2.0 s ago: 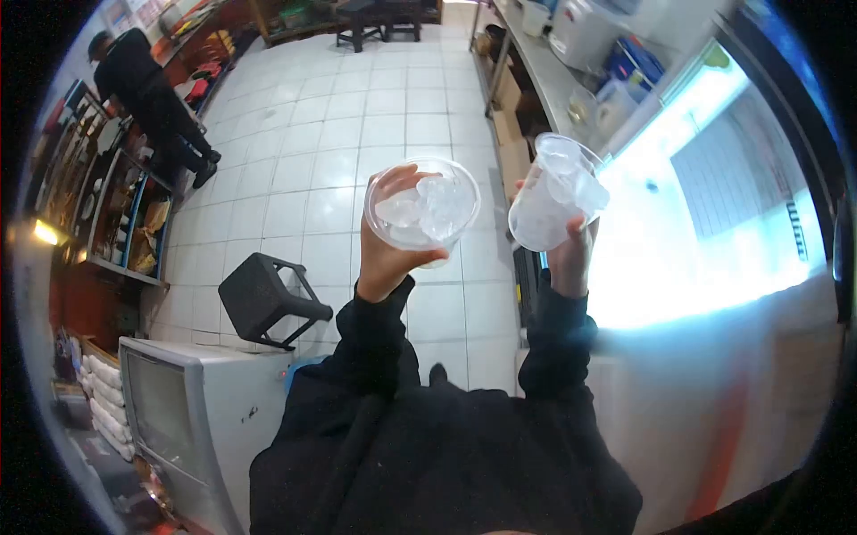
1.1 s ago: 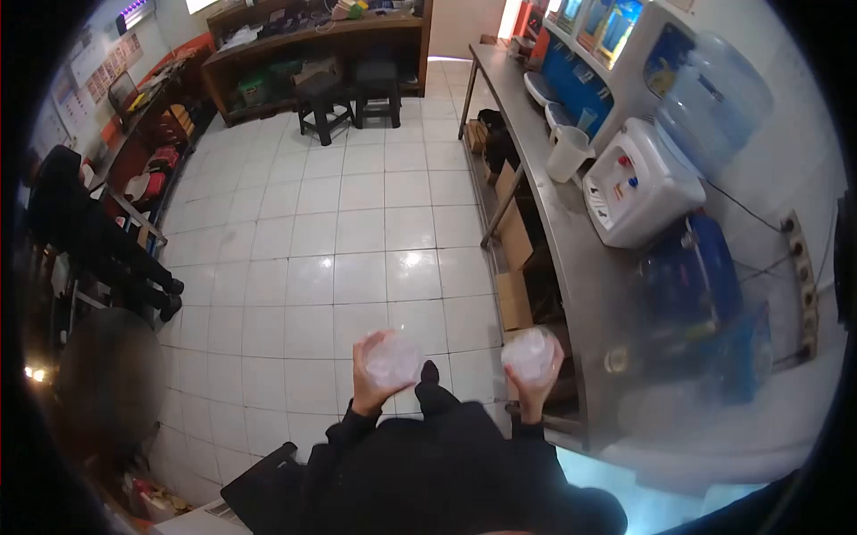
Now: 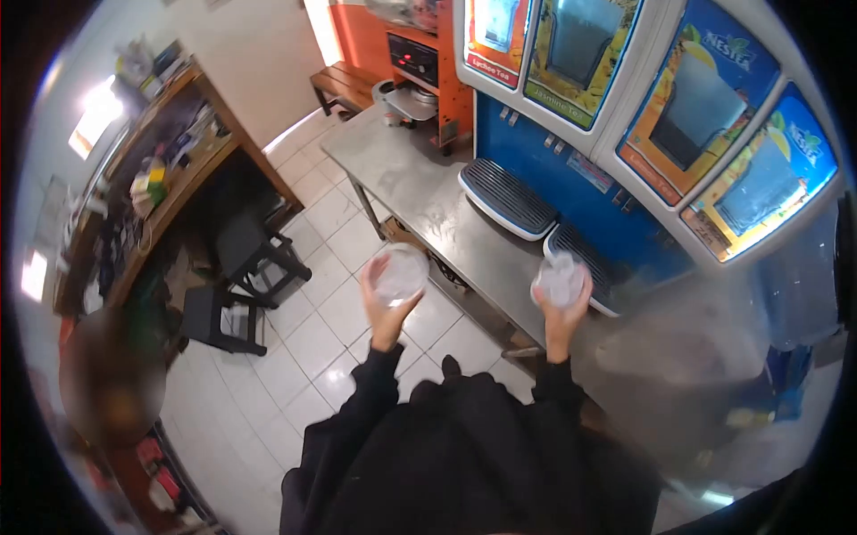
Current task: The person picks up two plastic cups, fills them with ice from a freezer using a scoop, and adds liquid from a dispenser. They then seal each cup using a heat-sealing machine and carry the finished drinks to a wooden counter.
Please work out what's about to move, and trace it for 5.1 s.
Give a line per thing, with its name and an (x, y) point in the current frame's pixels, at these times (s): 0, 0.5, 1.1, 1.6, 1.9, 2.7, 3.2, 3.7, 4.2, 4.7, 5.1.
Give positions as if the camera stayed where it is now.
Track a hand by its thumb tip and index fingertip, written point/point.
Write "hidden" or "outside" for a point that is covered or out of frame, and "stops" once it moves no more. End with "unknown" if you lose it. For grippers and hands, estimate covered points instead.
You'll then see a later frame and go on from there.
clear plastic cup with ice (brown tea): (399, 273) (488, 121) (496, 125) stops
clear plastic cup with ice (yellow tea): (561, 281) (545, 160) (542, 157) (540, 156) (541, 157) (542, 160) (545, 161) (538, 171) (524, 275) (535, 287) (537, 290)
left hand: (424, 289)/(379, 255) (505, 131)/(478, 101) (514, 137)/(488, 107) (508, 135)/(485, 109) (506, 135)/(483, 110) (507, 136)/(483, 110) (508, 137)/(484, 112) (506, 139)/(487, 113) stops
right hand: (535, 287)/(580, 264) (528, 147)/(568, 153) (524, 144)/(567, 154) (521, 145)/(561, 152) (522, 147)/(560, 154) (523, 150)/(565, 157) (526, 153)/(564, 158) (520, 164)/(554, 165) (511, 264)/(544, 270) (519, 276)/(551, 288) (516, 279)/(549, 289)

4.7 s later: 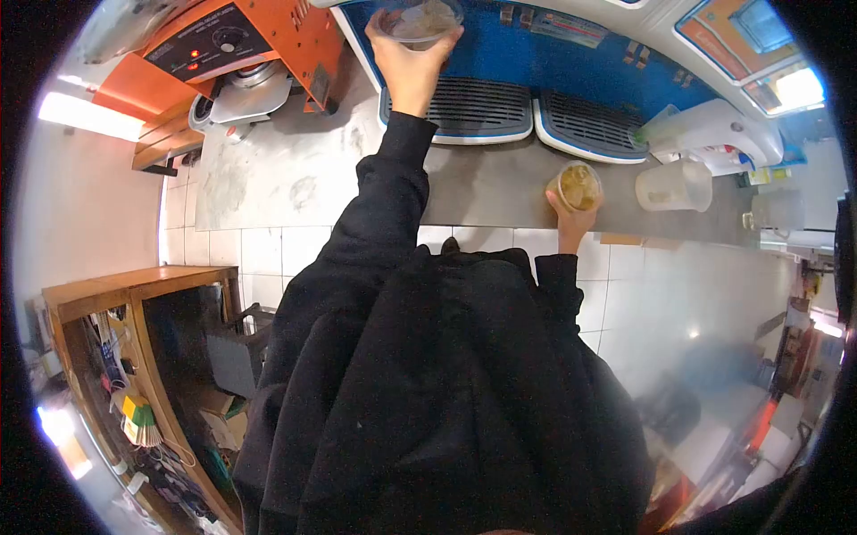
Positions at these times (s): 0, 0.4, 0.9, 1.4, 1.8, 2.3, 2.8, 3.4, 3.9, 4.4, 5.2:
right hand: (552, 187)/(590, 176) (548, 191)/(586, 177) (542, 192)/(570, 178) stops

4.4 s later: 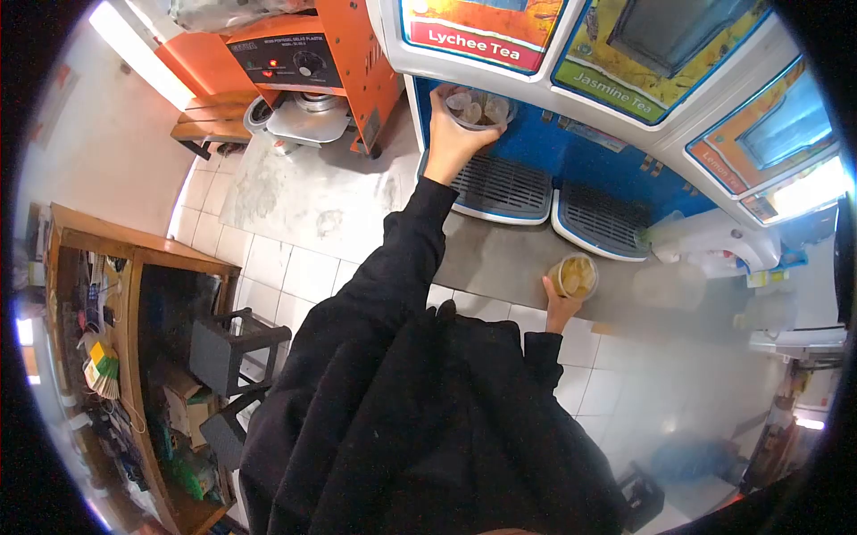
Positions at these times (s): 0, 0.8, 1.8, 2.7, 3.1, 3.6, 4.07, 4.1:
clear plastic cup with ice (brown tea): (477, 108) (475, 110) (475, 114) (475, 113) (475, 113) (473, 124) (411, 222) (408, 222)
left hand: (502, 127)/(454, 84) (500, 125)/(452, 86) (500, 128)/(448, 88) (501, 125)/(450, 87) (502, 125)/(449, 86) (495, 141)/(446, 97) (432, 228)/(386, 205) (430, 227)/(386, 207)

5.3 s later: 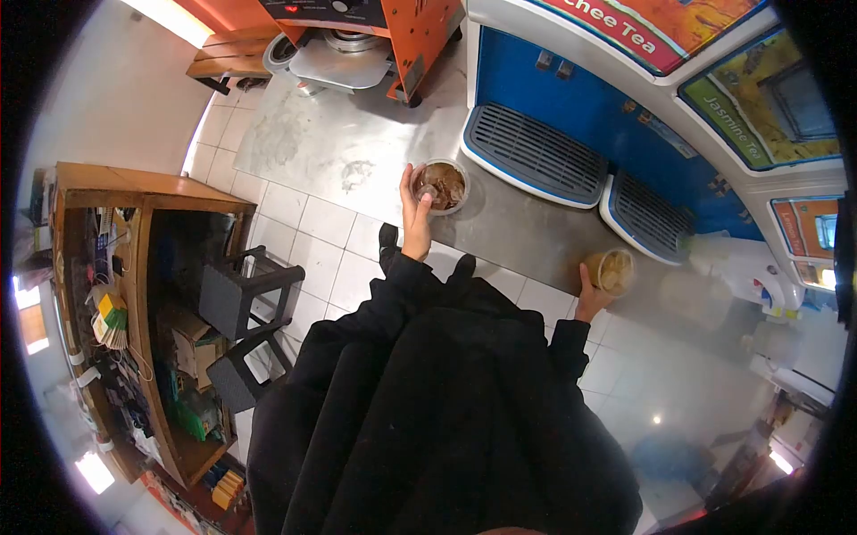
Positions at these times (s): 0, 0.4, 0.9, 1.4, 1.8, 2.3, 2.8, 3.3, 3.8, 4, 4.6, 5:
left hand: (429, 189)/(411, 161) (427, 186)/(414, 160) (418, 172)/(419, 155) (423, 168)/(424, 153) (429, 166)/(431, 155) (455, 208)/(433, 157) (459, 203)/(447, 180) (447, 189)/(422, 165) (449, 199)/(446, 189) (432, 190)/(420, 167) (433, 188)/(412, 162) (459, 193)/(431, 153)
right hand: (583, 263)/(622, 259) (583, 263)/(621, 260) (583, 263)/(620, 260) (584, 262)/(621, 260) (583, 261)/(622, 261) (576, 262)/(613, 252) (572, 263)/(607, 250) (573, 261)/(607, 249) (575, 261)/(607, 249) (573, 261)/(608, 250) (571, 263)/(605, 249) (579, 254)/(621, 250)

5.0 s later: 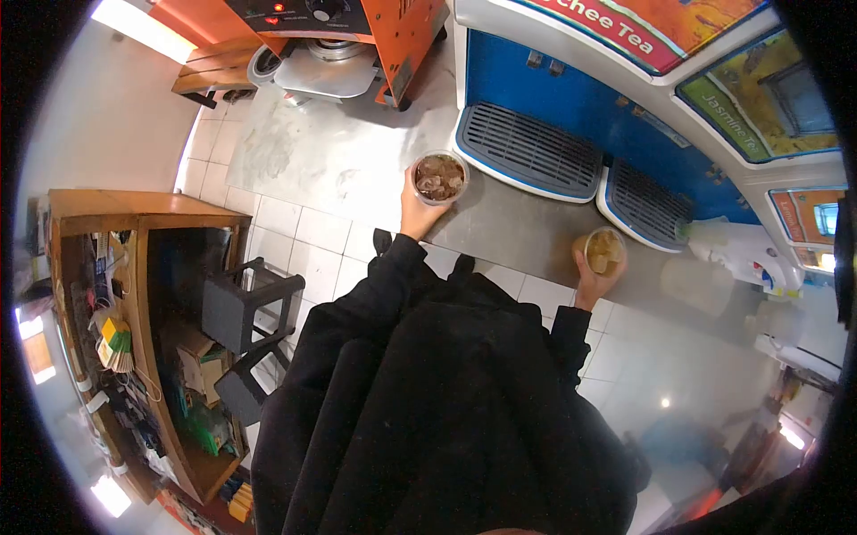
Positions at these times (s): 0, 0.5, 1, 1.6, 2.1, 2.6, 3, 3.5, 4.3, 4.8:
clear plastic cup with ice (brown tea): (438, 178) (431, 144) stops
clear plastic cup with ice (yellow tea): (603, 251) (510, 222) (226, 135) (84, 129) (190, 94) (177, 99) stops
metal sliding tray of the cup sealer: (327, 68) (327, 68) (319, 77) (300, 115) (301, 115) (297, 115) (300, 115) (299, 113) stops
left hand: (454, 195)/(423, 156) (424, 174)/(390, 123) (271, 103)/(293, 96) (260, 163)/(274, 155) (271, 169)/(280, 154) (264, 166)/(277, 151) (268, 167)/(278, 156) (271, 165)/(279, 151) (272, 167)/(275, 157) (266, 166)/(272, 162)
right hand: (577, 248)/(619, 241) (499, 239)/(560, 219) (301, 174)/(394, 116) (154, 136)/outside (264, 102)/(285, 40) (263, 106)/(270, 47) unknown

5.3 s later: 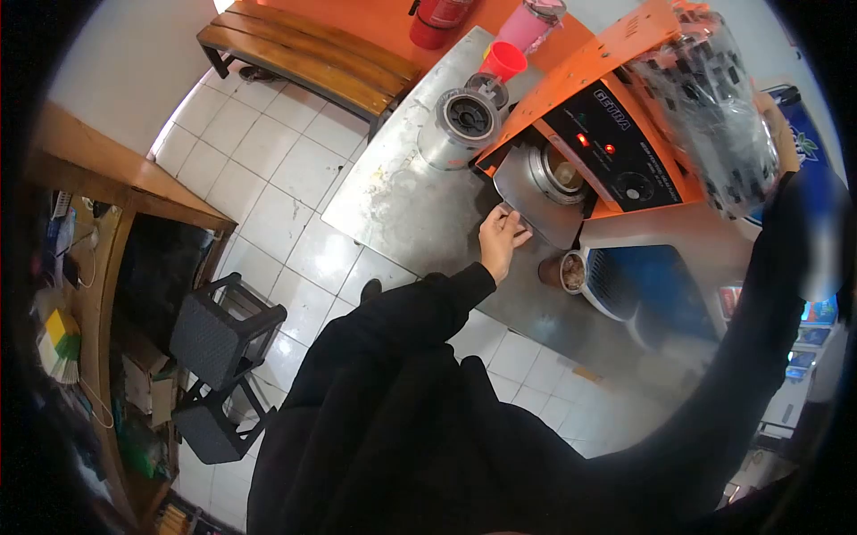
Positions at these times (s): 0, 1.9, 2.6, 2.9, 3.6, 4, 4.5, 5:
sealer lever with black grip: hidden hidden hidden (775, 105) (805, 160) (786, 282) (739, 306) (741, 304)

